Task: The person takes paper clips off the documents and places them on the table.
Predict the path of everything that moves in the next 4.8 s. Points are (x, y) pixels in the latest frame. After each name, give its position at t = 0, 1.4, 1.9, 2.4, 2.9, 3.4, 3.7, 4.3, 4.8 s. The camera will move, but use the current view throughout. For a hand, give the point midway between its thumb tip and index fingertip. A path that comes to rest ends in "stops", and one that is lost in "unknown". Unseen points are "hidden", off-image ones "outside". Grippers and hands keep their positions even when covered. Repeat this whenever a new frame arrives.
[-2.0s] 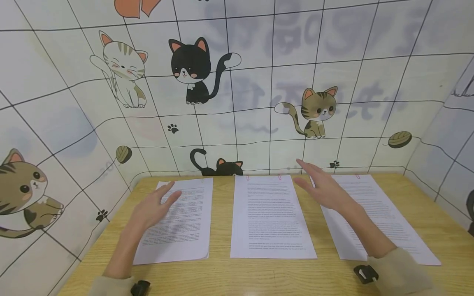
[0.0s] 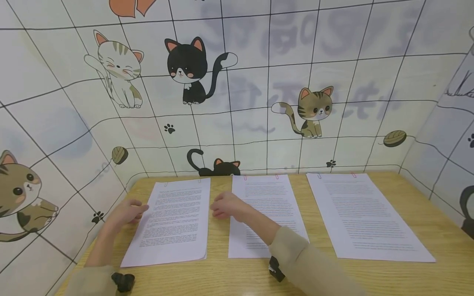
stack of printed white pages: (174, 220) (170, 226) (171, 221) (184, 209) (201, 205) (226, 201) (243, 201) (268, 204) (273, 209)
yellow paper clip: (165, 186) (164, 181) (158, 172) (162, 159) (176, 151) (194, 146) (209, 145) (235, 148) (241, 153)
yellow paper clip: (200, 182) (200, 186) (198, 171) (206, 153) (222, 145) (243, 140) (259, 139) (287, 143) (295, 150)
left hand: (146, 206) (147, 211) (145, 207) (155, 197) (172, 196) (194, 194) (210, 196) (234, 199) (239, 204)
right hand: (214, 206) (206, 208) (208, 208) (218, 195) (236, 188) (261, 186) (278, 187) (305, 196) (307, 200)

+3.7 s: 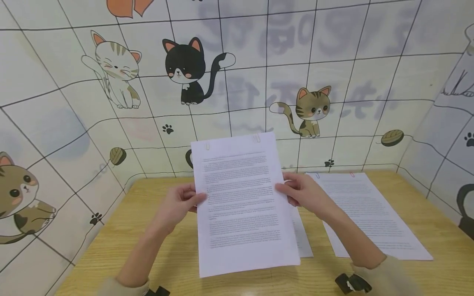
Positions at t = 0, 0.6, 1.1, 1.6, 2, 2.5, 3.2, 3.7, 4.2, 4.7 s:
stack of printed white pages: (241, 201) (267, 204) (272, 208) (272, 217) (272, 221) (272, 225) (272, 228) (274, 228) (278, 223) (281, 220)
yellow paper clip: (207, 146) (234, 148) (240, 153) (235, 163) (231, 171) (224, 180) (224, 184) (208, 178) (211, 183) (212, 201)
yellow paper clip: (258, 139) (285, 143) (293, 150) (291, 156) (287, 159) (281, 166) (279, 169) (281, 168) (288, 162) (293, 157)
left hand: (209, 196) (233, 199) (238, 204) (229, 187) (222, 176) (225, 179) (226, 183) (210, 174) (213, 179) (215, 195)
right hand: (276, 186) (303, 196) (305, 200) (305, 201) (303, 204) (299, 206) (299, 207) (302, 207) (307, 202) (311, 199)

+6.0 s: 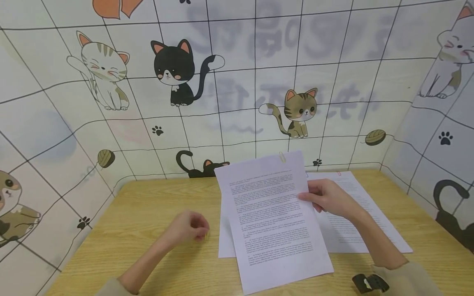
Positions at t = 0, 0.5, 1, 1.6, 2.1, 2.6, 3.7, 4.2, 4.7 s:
stack of printed white pages: (273, 218) (273, 218) (272, 220) (269, 220) (266, 221) stops
yellow paper clip: (283, 158) (282, 158) (281, 159) (280, 160) (279, 162) (277, 164) (272, 167) stops
left hand: (210, 232) (210, 238) (210, 231) (212, 211) (223, 198) (235, 186) (267, 162) (274, 164) (274, 165)
right hand: (300, 197) (299, 197) (299, 198) (296, 199) (295, 201) stops

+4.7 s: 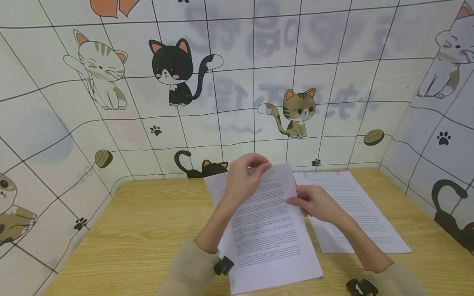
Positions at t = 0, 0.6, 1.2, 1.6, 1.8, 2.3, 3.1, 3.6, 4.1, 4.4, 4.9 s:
yellow paper clip: (271, 169) (265, 160) (254, 174) (242, 181) (236, 185) (220, 198) (204, 224) (201, 239) (202, 246) stops
left hand: (273, 165) (266, 158) (257, 172) (245, 179) (238, 183) (223, 194) (208, 221) (205, 235) (205, 242) (204, 243) (206, 235)

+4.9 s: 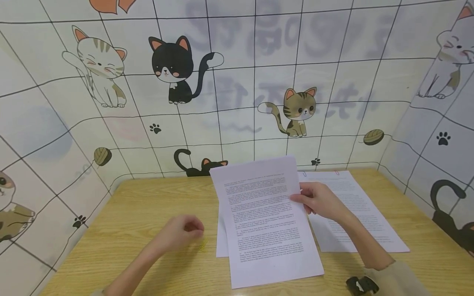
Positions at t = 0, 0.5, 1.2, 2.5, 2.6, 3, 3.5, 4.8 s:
stack of printed white pages: (264, 220) (264, 218) (264, 212) (248, 196) (245, 196) (230, 195) (209, 194) (169, 200)
left hand: (206, 234) (213, 218) (224, 199) (215, 195) (213, 194) (198, 193) (179, 188) (143, 190)
right hand: (293, 197) (294, 197) (295, 194) (288, 191) (285, 192) (269, 192) (250, 189) (210, 192)

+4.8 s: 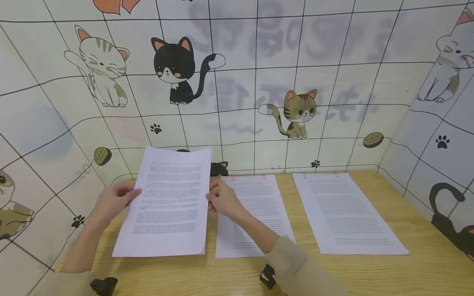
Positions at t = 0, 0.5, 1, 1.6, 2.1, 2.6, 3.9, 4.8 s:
stack of printed white pages: (169, 201) (161, 211) (156, 220) stops
left hand: (143, 190) (136, 200) (133, 207) (128, 208) (125, 211) (135, 205) (188, 203) (211, 204)
right hand: (210, 193) (200, 202) (194, 213) (190, 214) (193, 216) (198, 205) (237, 193) (275, 194)

